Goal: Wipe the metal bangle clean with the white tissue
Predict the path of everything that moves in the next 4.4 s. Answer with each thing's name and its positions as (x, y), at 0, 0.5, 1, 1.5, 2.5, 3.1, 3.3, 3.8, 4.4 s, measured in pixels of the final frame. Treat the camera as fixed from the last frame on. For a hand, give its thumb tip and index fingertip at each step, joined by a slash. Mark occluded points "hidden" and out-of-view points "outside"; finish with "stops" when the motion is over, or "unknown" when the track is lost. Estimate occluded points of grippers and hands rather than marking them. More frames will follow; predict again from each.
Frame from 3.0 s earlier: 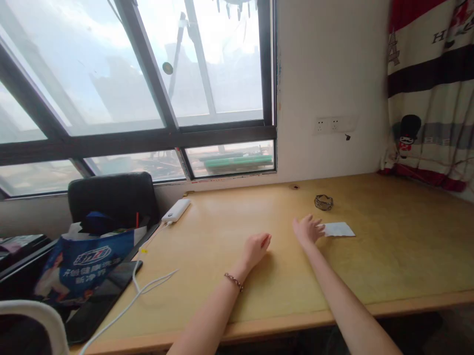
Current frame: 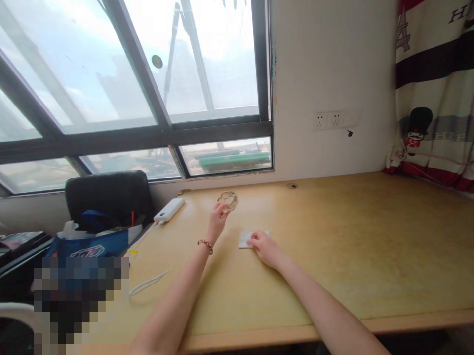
shiny metal bangle: (227, 201) (201, 214) stops
white tissue: (252, 240) (249, 240) (248, 241) (248, 241) (247, 241) (248, 238) (248, 240) (200, 246) (185, 249)
left hand: (229, 211)/(230, 207) (201, 223)/(205, 219) (201, 224)/(206, 218) (202, 223)/(205, 219) (203, 221)/(205, 212) (255, 249)/(260, 243) (259, 251)/(258, 239) (203, 255)/(205, 245) (198, 267)/(203, 250)
right hand: (254, 246)/(249, 247) (254, 247)/(247, 249) (255, 248)/(248, 248) (255, 248)/(248, 247) (254, 248)/(248, 247) (257, 243)/(252, 250) (261, 240)/(257, 245) (266, 238)/(263, 242) (267, 239)/(263, 242)

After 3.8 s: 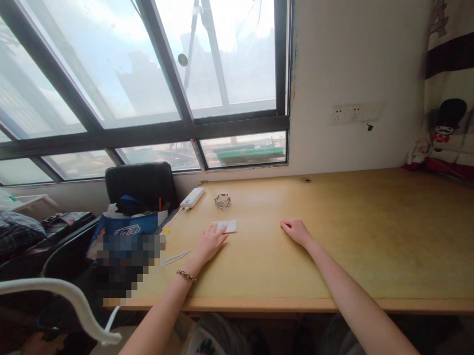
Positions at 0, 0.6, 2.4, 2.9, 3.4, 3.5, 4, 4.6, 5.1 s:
white tissue: (224, 227) (212, 228) (208, 227) stops
left hand: (226, 235)/(227, 228) (223, 245)/(226, 231) (277, 227)/(280, 226) (273, 223)/(278, 219) (276, 224)/(283, 223) (277, 225)/(283, 224) (277, 224)/(284, 226) (276, 224)/(282, 226) (250, 213)/(239, 207)
right hand: (283, 224)/(279, 228) (284, 225)/(280, 228) (230, 314)/(220, 307) (272, 216)/(274, 230) (267, 222)/(271, 237) (266, 224)/(270, 236) (264, 229)/(266, 234) (263, 228)/(265, 234) (278, 212)/(276, 224)

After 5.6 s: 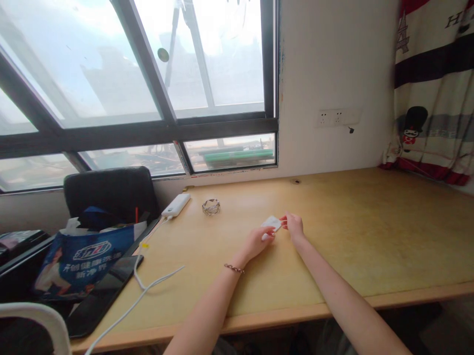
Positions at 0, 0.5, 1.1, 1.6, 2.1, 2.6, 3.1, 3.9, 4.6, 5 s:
shiny metal bangle: (211, 207) (211, 207) (211, 207) (211, 207) (211, 207) (211, 207) (211, 207) (211, 207) (215, 207) (222, 208)
left hand: (271, 237)/(276, 231) (265, 235)/(266, 226) (264, 226)/(264, 220) (269, 225)/(273, 222) (263, 223)/(268, 223) (260, 221)/(263, 222) (259, 221)/(260, 219) (239, 217)/(241, 219) (223, 212)/(217, 208) (227, 214)/(228, 211)
right hand: (285, 211)/(283, 218) (285, 213)/(283, 216) (273, 217)/(269, 220) (268, 221)/(266, 223) (268, 220)/(267, 223) (271, 219)/(269, 221) (272, 220)/(271, 217) (278, 220)/(277, 222) (276, 218)/(276, 226) (278, 216)/(277, 223)

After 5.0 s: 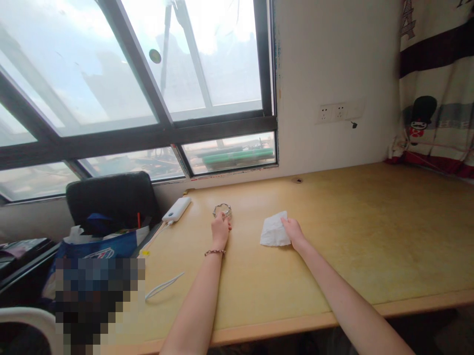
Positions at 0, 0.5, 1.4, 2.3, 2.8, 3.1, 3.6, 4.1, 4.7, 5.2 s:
shiny metal bangle: (222, 212) (272, 213) (265, 219) (265, 224) (271, 229) (270, 230) (272, 223) (270, 229) (268, 229) (273, 229)
white tissue: (275, 230) (277, 223) (279, 223) (276, 230) (277, 228) (277, 232) (279, 233) (279, 237) stops
left hand: (228, 217)/(228, 214) (271, 230)/(275, 227) (269, 225)/(270, 227) (271, 228)/(271, 232) (273, 232)/(271, 239) (271, 230)/(268, 235) (279, 235)/(275, 222) (259, 221)/(273, 225) (257, 219)/(272, 227) (266, 223)/(275, 227)
right hand: (280, 218)/(279, 226) (277, 214)/(273, 211) (284, 212)/(278, 217) (277, 219)/(277, 229) (278, 221)/(278, 226) (276, 226)/(274, 228) (278, 220)/(276, 230) (276, 221)/(277, 225) (275, 222)/(271, 221) (278, 221)/(276, 227)

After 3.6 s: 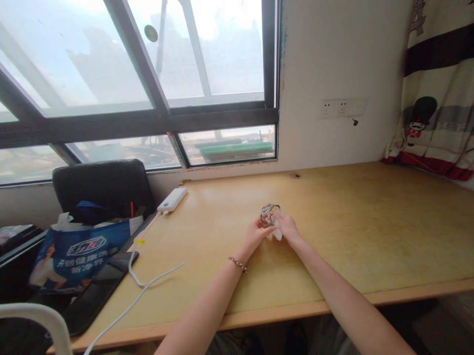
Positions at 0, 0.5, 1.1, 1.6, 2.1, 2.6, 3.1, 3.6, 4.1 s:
left hand: (277, 228)/(273, 215) (257, 213)/(270, 217) (255, 211)/(269, 219) (264, 216)/(273, 220) (268, 217)/(275, 218) (263, 215)/(274, 221) (264, 216)/(273, 222) (271, 222)/(270, 212) (272, 223)/(272, 217)
right hand: (276, 213)/(274, 223) (274, 214)/(274, 218) (273, 215)/(269, 214) (275, 214)/(274, 220) (279, 212)/(278, 220) (277, 214)/(277, 220) (277, 214)/(276, 219) (278, 210)/(275, 217) (276, 215)/(274, 216)

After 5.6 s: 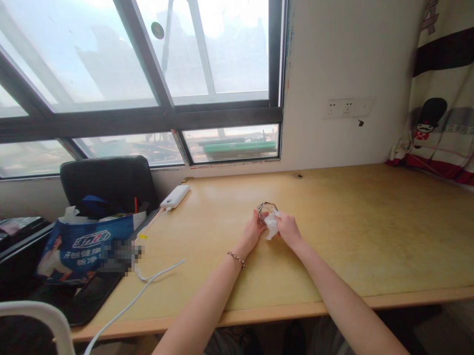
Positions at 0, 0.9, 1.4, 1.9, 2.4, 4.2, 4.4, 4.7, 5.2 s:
shiny metal bangle: (267, 214) (269, 221) (271, 213) (269, 217) (270, 221) (268, 226) (271, 224) (270, 218) (277, 209)
left hand: (256, 211)/(269, 214) (259, 213)/(271, 223) (268, 216)/(274, 222) (258, 211)/(268, 222) (262, 214)/(268, 230) (262, 215)/(271, 222) (264, 216)/(271, 222) (262, 214)/(269, 213) (274, 219)/(276, 225)

